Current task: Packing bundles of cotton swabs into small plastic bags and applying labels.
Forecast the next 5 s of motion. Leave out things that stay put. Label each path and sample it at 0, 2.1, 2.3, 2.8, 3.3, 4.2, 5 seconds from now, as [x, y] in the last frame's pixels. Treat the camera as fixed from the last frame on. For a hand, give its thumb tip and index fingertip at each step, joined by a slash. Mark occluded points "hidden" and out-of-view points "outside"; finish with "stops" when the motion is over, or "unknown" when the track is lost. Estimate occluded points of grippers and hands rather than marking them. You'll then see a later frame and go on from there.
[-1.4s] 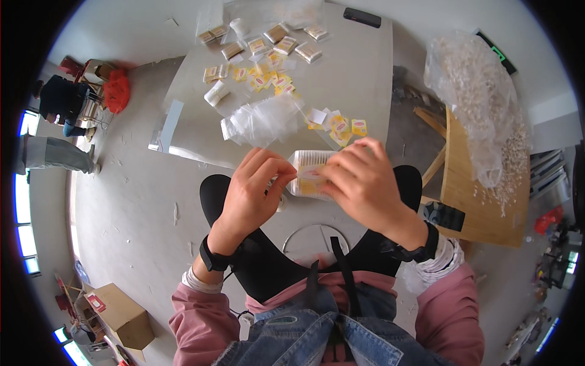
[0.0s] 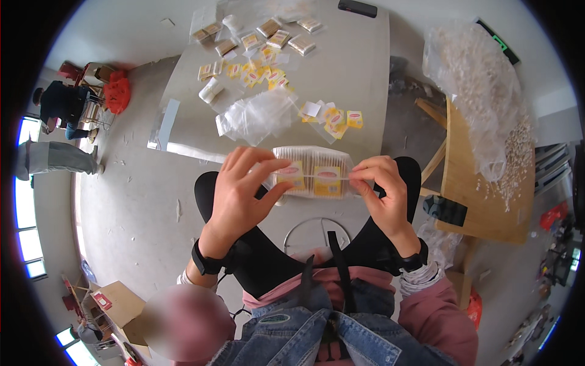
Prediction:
clear zip bag filled with cotton swab packs: [312, 172] [307, 163] [310, 164] [312, 165] [318, 164] [321, 169] [311, 159]
left hand: [280, 172]/[278, 164] [258, 159]/[259, 141] [264, 172]/[260, 166] [269, 179]/[270, 168] [270, 169]/[274, 172] [274, 186]/[269, 184] [262, 165]/[260, 166]
right hand: [351, 183]/[354, 176] [352, 158]/[355, 146] [354, 158]/[358, 146] [356, 157]/[355, 148] [366, 156]/[364, 149] [377, 165]/[359, 157] [356, 154]/[358, 140]

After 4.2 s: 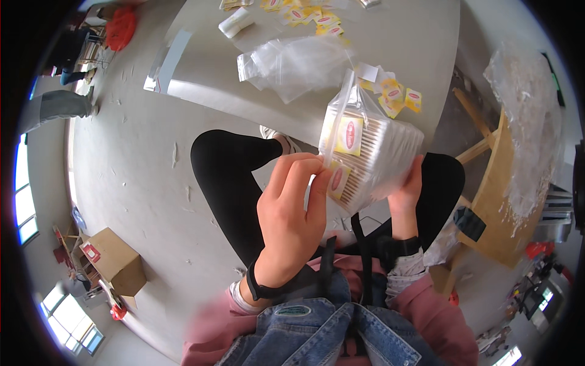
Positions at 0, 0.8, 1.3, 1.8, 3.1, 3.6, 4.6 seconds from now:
clear zip bag filled with cotton swab packs: [370, 151] [358, 134] [359, 132] [359, 131] [368, 121] [361, 122] [367, 114]
left hand: [323, 173]/[319, 169] [295, 128]/[291, 128] [384, 165]/[376, 116] [388, 173]/[378, 120] [300, 132]/[304, 128] [387, 144]/[375, 95] [330, 111]/[322, 118]
right hand: [422, 158]/[403, 141] [411, 143]/[413, 126] [397, 132]/[407, 114] [385, 133]/[407, 112] [438, 161]/[416, 151] [407, 107]/[413, 92] [406, 132]/[406, 125]

